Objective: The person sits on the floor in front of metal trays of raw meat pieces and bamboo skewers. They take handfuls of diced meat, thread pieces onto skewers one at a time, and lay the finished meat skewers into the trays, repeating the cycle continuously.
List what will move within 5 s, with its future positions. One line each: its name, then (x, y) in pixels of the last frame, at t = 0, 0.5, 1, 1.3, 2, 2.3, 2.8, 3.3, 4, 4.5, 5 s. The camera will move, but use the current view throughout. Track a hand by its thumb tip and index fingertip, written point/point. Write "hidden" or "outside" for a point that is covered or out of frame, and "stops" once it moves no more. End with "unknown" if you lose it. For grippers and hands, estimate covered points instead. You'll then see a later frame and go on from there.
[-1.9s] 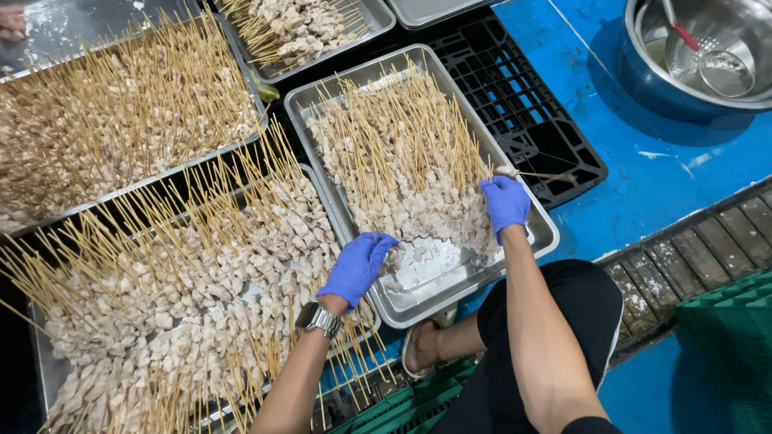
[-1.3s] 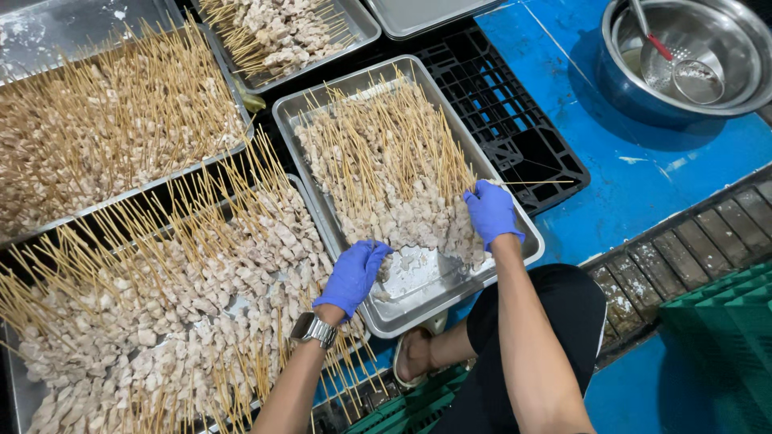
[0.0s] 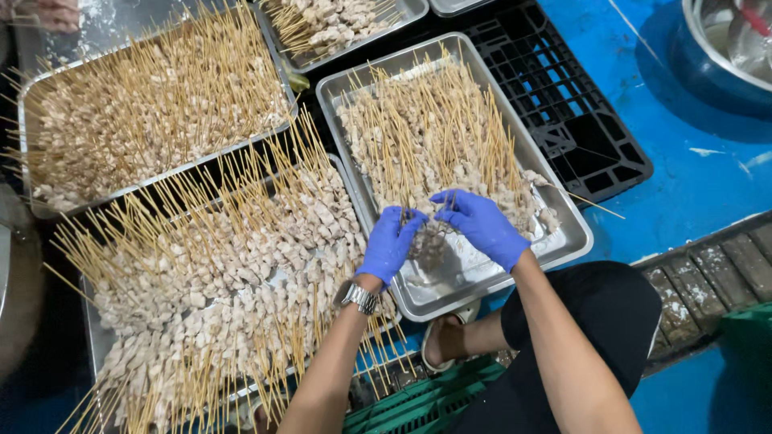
small bunch of meat skewers: (425, 239) (421, 240) (417, 239) (416, 238) (408, 232) (397, 228) hidden hidden hidden hidden hidden
single bamboo skewer with pale meat: hidden hidden (463, 217) (467, 240) (536, 196) (498, 173) (454, 178) (366, 220) (396, 225) (398, 218) (391, 222)
left hand: (422, 219)/(418, 212) (421, 223)/(417, 223) (420, 224)/(412, 221) (420, 226)/(409, 222) (406, 215)/(398, 214) (393, 198)/(345, 180) (400, 210)/(420, 196) (309, 175)/(348, 177) (352, 173)/(376, 201) (350, 162)/(379, 186) (341, 156)/(368, 187)
right hand: (444, 216)/(436, 205) (437, 215)/(432, 208) (459, 202)/(448, 198) (461, 205)/(460, 208) (565, 177)/(546, 183) (574, 162)/(557, 162) (532, 184)/(517, 181) (389, 240)/(385, 246) (407, 250)/(398, 233) (407, 233)/(399, 230) (403, 240)/(397, 235)

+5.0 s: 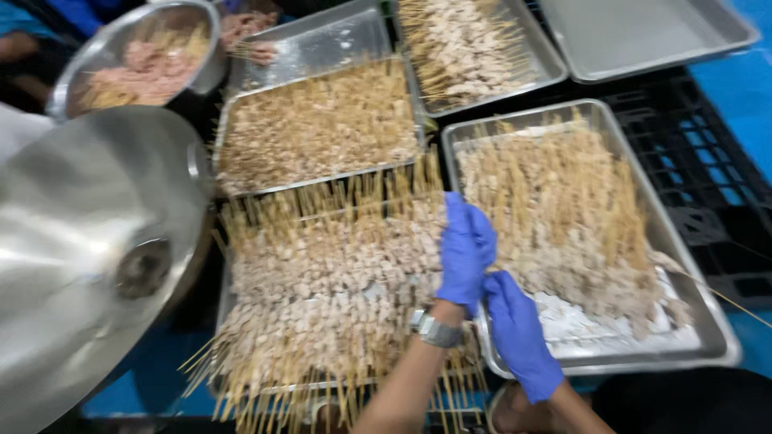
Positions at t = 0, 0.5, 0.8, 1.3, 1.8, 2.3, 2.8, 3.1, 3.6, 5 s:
single bamboo skewer with pale meat: (486, 268) hidden hidden hidden (558, 226) (579, 240) (465, 264) (435, 274) (427, 294) (423, 311)
left hand: (455, 196)/(473, 229) (462, 201)/(488, 230) (460, 201)/(486, 233) (465, 199)/(490, 228) (488, 230)/(494, 228) (529, 327)/(532, 327) (415, 280)/(418, 265) (385, 284)/(387, 269) (394, 299)/(395, 287) (388, 307)/(386, 294)
right hand: (494, 288)/(488, 282) (507, 281)/(509, 271) (506, 278)/(510, 268) (509, 269)/(512, 252) (566, 256)/(558, 262) (592, 259)/(584, 262) (506, 246)/(500, 238) (462, 274)/(454, 260) (457, 312)/(453, 295) (452, 331)/(446, 312)

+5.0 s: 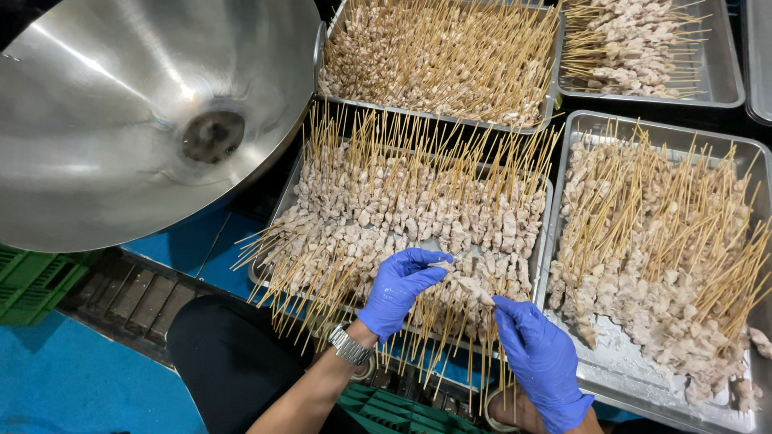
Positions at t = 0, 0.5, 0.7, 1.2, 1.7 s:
single bamboo skewer with pale meat: (474, 288) (484, 282) (486, 274) (477, 287) (476, 292)
left hand: (439, 270)/(441, 257) (448, 265)/(449, 254) (454, 263)/(455, 251) (448, 276)/(451, 265) (452, 283)/(457, 270)
right hand: (497, 320)/(499, 300) (508, 314)/(508, 295) (503, 282)/(519, 302) (501, 317)/(503, 300) (495, 319)/(497, 303)

